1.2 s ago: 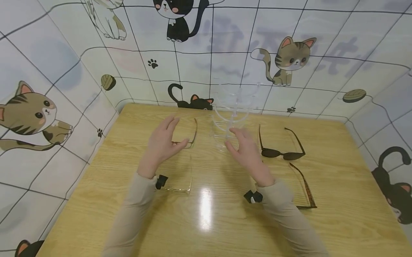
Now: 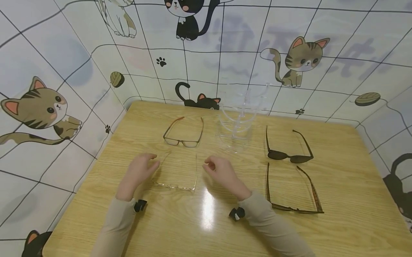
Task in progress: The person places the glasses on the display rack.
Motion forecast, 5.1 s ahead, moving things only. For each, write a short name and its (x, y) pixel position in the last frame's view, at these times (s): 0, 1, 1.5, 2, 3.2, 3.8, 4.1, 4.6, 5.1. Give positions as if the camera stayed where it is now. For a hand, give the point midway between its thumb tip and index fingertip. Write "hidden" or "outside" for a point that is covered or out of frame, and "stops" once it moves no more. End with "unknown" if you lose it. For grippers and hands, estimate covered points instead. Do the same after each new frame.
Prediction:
thin gold-frame glasses: (176, 183) (176, 184) (182, 182) (197, 177) (228, 157) (233, 147) (234, 141) (235, 135) (235, 135)
left hand: (160, 159) (159, 170) (165, 169) (179, 164) (210, 146) (216, 135) (217, 129) (219, 124) (219, 124)
right hand: (206, 165) (200, 180) (207, 177) (223, 172) (252, 154) (257, 141) (256, 135) (257, 127) (256, 127)

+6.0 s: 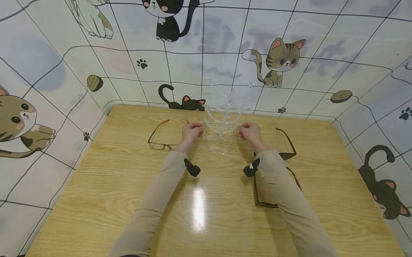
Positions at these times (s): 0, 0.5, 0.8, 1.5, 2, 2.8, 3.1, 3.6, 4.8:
left hand: (205, 126) (204, 126) (199, 125) (179, 127) (160, 129) (148, 135) (150, 136) (151, 136) (153, 143)
right hand: (241, 127) (244, 126) (245, 127) (230, 132) (212, 136) (193, 141) (190, 142) (188, 142) (193, 144)

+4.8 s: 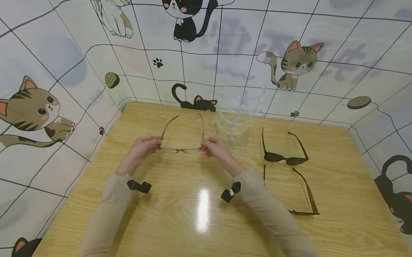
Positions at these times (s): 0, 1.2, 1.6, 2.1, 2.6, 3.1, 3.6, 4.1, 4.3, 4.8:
gray-frame glasses with orange tips: (181, 147) (209, 156) (221, 155) (226, 154) (233, 144) (235, 130) (236, 124) stops
left hand: (165, 140) (191, 146) (202, 144) (208, 144) (215, 134) (218, 123) (219, 116) (219, 116) (220, 116) (216, 116)
right hand: (204, 144) (234, 155) (245, 155) (250, 155) (257, 142) (258, 127) (257, 122) (257, 121) (256, 121) (260, 123)

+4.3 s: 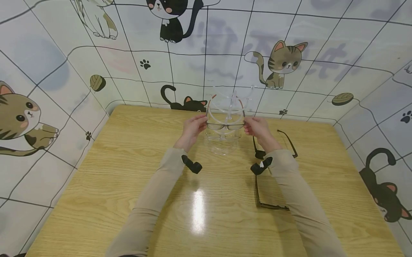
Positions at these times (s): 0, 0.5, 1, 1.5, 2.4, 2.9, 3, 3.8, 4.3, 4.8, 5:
left hand: (210, 117) (207, 117) (205, 125) (211, 137) (235, 159) (250, 170) (252, 173) (260, 184) (260, 187) stops
right hand: (246, 120) (249, 122) (254, 128) (259, 138) (281, 165) (296, 174) (297, 176) (306, 188) (305, 193) (304, 195) (305, 197)

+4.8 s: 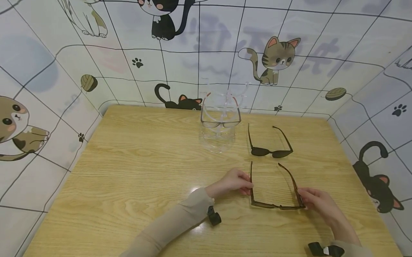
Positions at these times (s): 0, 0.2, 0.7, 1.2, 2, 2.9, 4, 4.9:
brown tortoiseshell sunglasses: (277, 203) (277, 205) (275, 199) (268, 184) (247, 159) (230, 127) (225, 112) (225, 112)
left hand: (255, 185) (255, 186) (251, 177) (243, 163) (221, 141) (205, 112) (203, 100) (204, 100)
right hand: (300, 190) (301, 191) (301, 184) (294, 170) (273, 144) (254, 112) (249, 101) (249, 102)

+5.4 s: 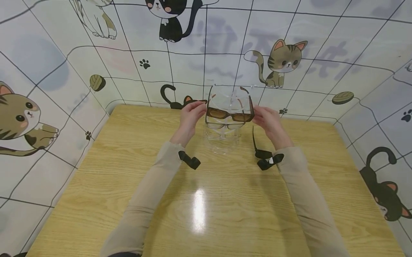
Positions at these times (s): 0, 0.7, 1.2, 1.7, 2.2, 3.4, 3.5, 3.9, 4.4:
black sunglasses: (269, 153) (269, 153) (269, 153) (269, 153) (269, 153) (278, 153) (278, 153) (279, 154) (289, 152)
left hand: (207, 104) (207, 118) (217, 129) (234, 139) (248, 143) (260, 146) (260, 146) (260, 146) (268, 141)
right hand: (257, 107) (265, 125) (275, 135) (287, 141) (299, 144) (299, 149) (299, 149) (301, 149) (312, 148)

